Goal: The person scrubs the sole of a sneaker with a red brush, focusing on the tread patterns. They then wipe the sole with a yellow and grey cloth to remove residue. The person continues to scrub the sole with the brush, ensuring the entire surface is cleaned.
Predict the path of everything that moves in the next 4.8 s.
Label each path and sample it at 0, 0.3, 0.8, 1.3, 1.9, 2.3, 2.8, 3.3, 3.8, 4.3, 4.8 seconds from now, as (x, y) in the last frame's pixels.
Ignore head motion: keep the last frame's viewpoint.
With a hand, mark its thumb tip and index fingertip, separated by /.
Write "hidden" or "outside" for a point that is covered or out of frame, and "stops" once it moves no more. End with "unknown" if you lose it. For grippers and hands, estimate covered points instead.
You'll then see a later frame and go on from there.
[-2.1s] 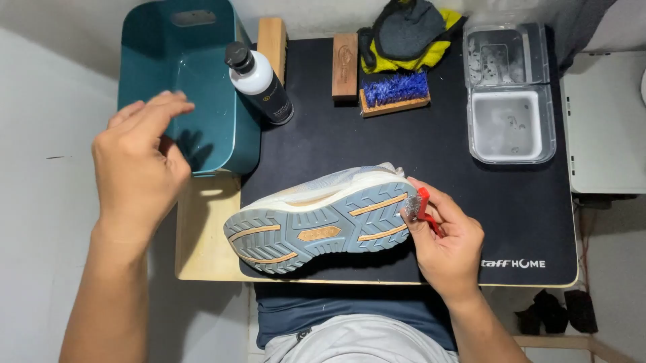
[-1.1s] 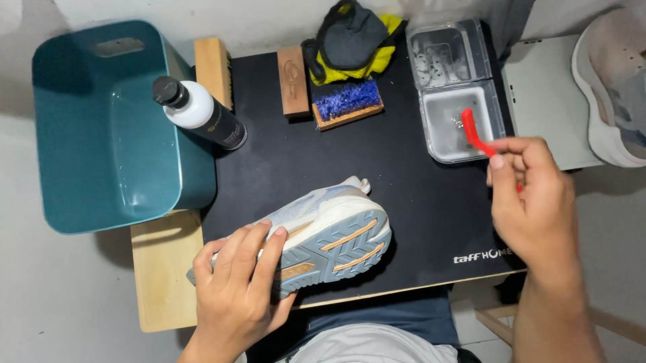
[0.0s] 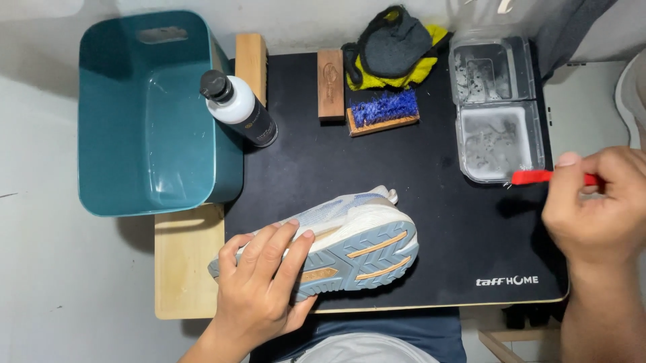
grey sneaker with blue and orange sole: (318, 250) (320, 250) (319, 251) (322, 255) (325, 256) (327, 258) (326, 257) (326, 257) (326, 252) (313, 257) (305, 260)
red-handled wire brush: (560, 177) (453, 215) (453, 198) (465, 200) (462, 181) (476, 189) (429, 223) (487, 180) (440, 219) (437, 185) (369, 224)
left hand: (316, 288)/(306, 234) (314, 290)/(305, 240) (315, 289)/(306, 241) (316, 292)/(309, 244) (319, 296)/(310, 244) (316, 295)/(312, 249) (319, 295)/(312, 247) (321, 296)/(312, 246) (321, 291)/(312, 242) (312, 287)/(304, 240) (307, 288)/(298, 239)
right hand: (576, 156)/(591, 198) (430, 203)/(454, 227) (430, 193)/(451, 204) (449, 188)/(461, 204) (448, 171)/(467, 190) (462, 171)/(477, 195) (409, 223)/(423, 230) (469, 163)/(489, 195) (416, 213)/(436, 225) (407, 172)/(435, 202) (330, 231)/(372, 241)

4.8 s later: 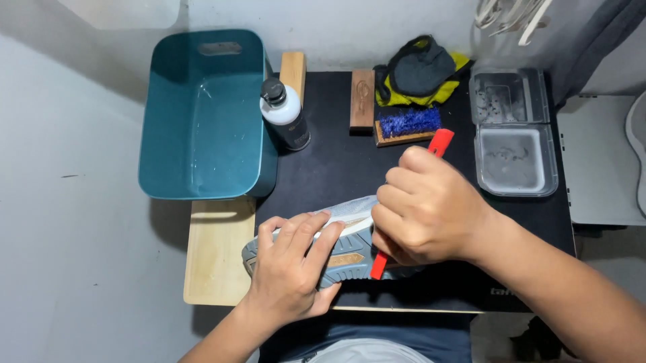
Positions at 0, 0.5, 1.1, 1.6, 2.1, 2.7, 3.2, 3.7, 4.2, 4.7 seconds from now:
grey sneaker with blue and orange sole: (341, 244) (342, 240) (345, 237) (349, 235) (368, 241) (366, 244) (364, 237) (363, 239) (364, 243) (372, 247)
red-handled wire brush: (408, 209) (451, 163) (431, 216) (564, 187) (552, 180) (525, 182) (530, 188) (532, 191) (526, 192) (540, 220)
left hand: (341, 270)/(336, 224) (339, 268)/(336, 218) (341, 265)/(338, 215) (341, 263)/(339, 212) (360, 271)/(356, 218) (362, 272)/(355, 217) (364, 265)/(354, 213) (370, 267)/(352, 215) (372, 270)/(353, 215) (410, 269)/(379, 202)
right hand: (373, 213)/(408, 224) (423, 157)/(450, 183) (399, 215)/(433, 229) (584, 161)/(562, 193) (565, 210)/(559, 168) (556, 218)/(531, 179) (553, 213)/(538, 188) (550, 214)/(540, 191) (545, 219)/(534, 192) (544, 227)/(541, 208)

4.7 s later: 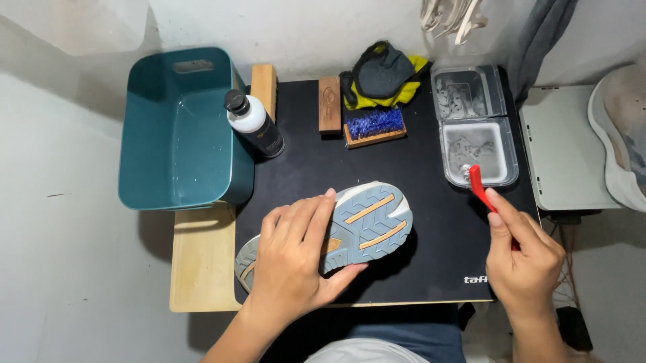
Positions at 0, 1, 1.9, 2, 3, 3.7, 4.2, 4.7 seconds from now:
grey sneaker with blue and orange sole: (329, 240) (339, 240) (352, 255) (353, 254) (356, 255) (359, 256) stops
red-handled wire brush: (492, 206) (438, 252) (422, 194) (396, 213) (429, 196) (398, 226) (413, 209) (431, 186)
left hand: (367, 259)/(332, 197) (376, 249)/(338, 195) (383, 265)/(337, 179) (385, 264)/(337, 179) (389, 261)/(335, 180) stops
right hand: (496, 212)/(491, 195) (440, 251)/(449, 234) (443, 171)/(453, 189) (421, 180)/(429, 200) (453, 176)/(456, 197) (412, 198)/(422, 225) (427, 182)/(435, 208) (442, 163)/(453, 188)

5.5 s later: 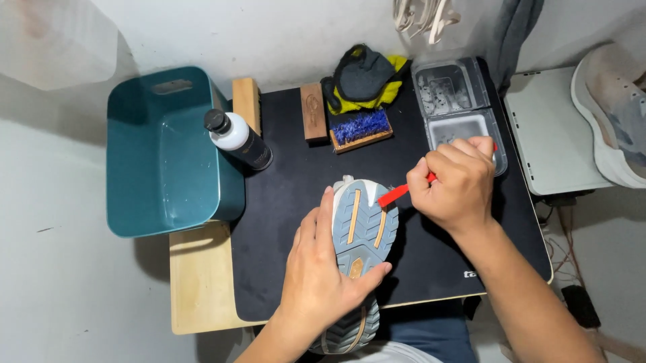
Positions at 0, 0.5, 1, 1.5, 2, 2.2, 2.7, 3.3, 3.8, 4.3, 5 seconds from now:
grey sneaker with blue and orange sole: (355, 264) (355, 266) (356, 267) (360, 260) (360, 252) stops
red-handled wire brush: (419, 184) (422, 192) (404, 212) (407, 209) (411, 196) (411, 194) (421, 213) (422, 219) (431, 198) (432, 187) (418, 220)
left hand: (387, 266)/(326, 190) (387, 268)/(324, 190) (387, 268)/(326, 192) (394, 272)/(338, 184) (393, 265)/(341, 174) (390, 262)/(339, 171) (388, 262)/(337, 175) stops
right hand: (432, 160)/(443, 185) (422, 173)/(432, 195) (400, 191)/(413, 216) (424, 174)/(435, 202) (428, 162)/(439, 191) (429, 160)/(441, 187) (416, 193)/(427, 221) (412, 197)/(425, 226) (425, 177)/(441, 208) (422, 165)/(442, 193) (394, 206)/(424, 226)

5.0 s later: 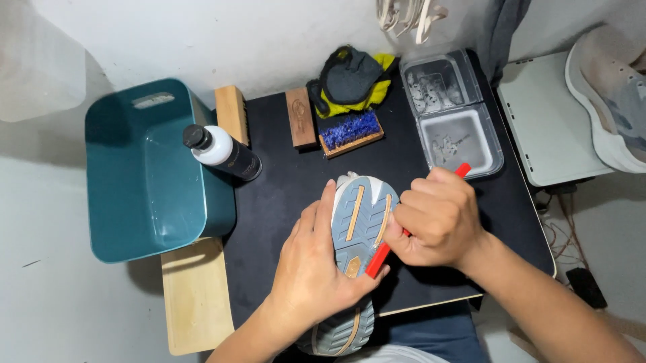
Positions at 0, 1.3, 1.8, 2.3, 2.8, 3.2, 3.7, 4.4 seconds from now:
red-handled wire brush: (414, 224) (439, 170) (433, 189) (441, 205) (433, 272) (424, 269) stops
left hand: (386, 266)/(328, 185) (385, 277)/(328, 180) stops
right hand: (388, 211)/(420, 230) (418, 155)/(444, 179) (415, 176)/(437, 200) (445, 176)/(469, 204) (417, 252)/(395, 236) (391, 246)/(384, 240) (399, 246)/(385, 233) (401, 250)/(388, 243)

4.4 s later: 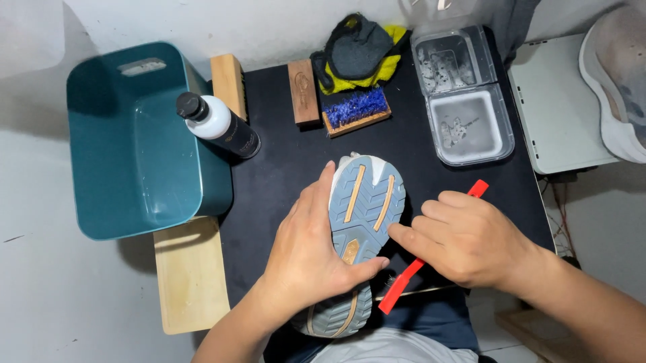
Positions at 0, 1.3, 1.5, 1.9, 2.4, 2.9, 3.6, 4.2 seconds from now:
grey sneaker with blue and orange sole: (350, 248) (332, 296) (332, 294) (330, 298) (350, 247) (353, 275) (336, 253) (334, 250)
red-handled wire brush: (429, 251) (292, 218) (151, 222) (197, 193) (432, 181) (424, 229) (405, 208) (385, 210)
left hand: (385, 264)/(329, 165) (377, 267)/(361, 201) (377, 268)/(338, 268) (375, 265)/(344, 214) (379, 262)/(334, 162) (372, 307)/(376, 219) (341, 280)/(359, 192) (336, 276)/(356, 189)
right hand: (409, 235)/(394, 227) (269, 202)/(277, 183) (149, 181)/(143, 199) (191, 155)/(187, 165) (450, 173)/(440, 185) (400, 246)/(420, 238) (371, 219)/(409, 226) (346, 224)/(391, 230)

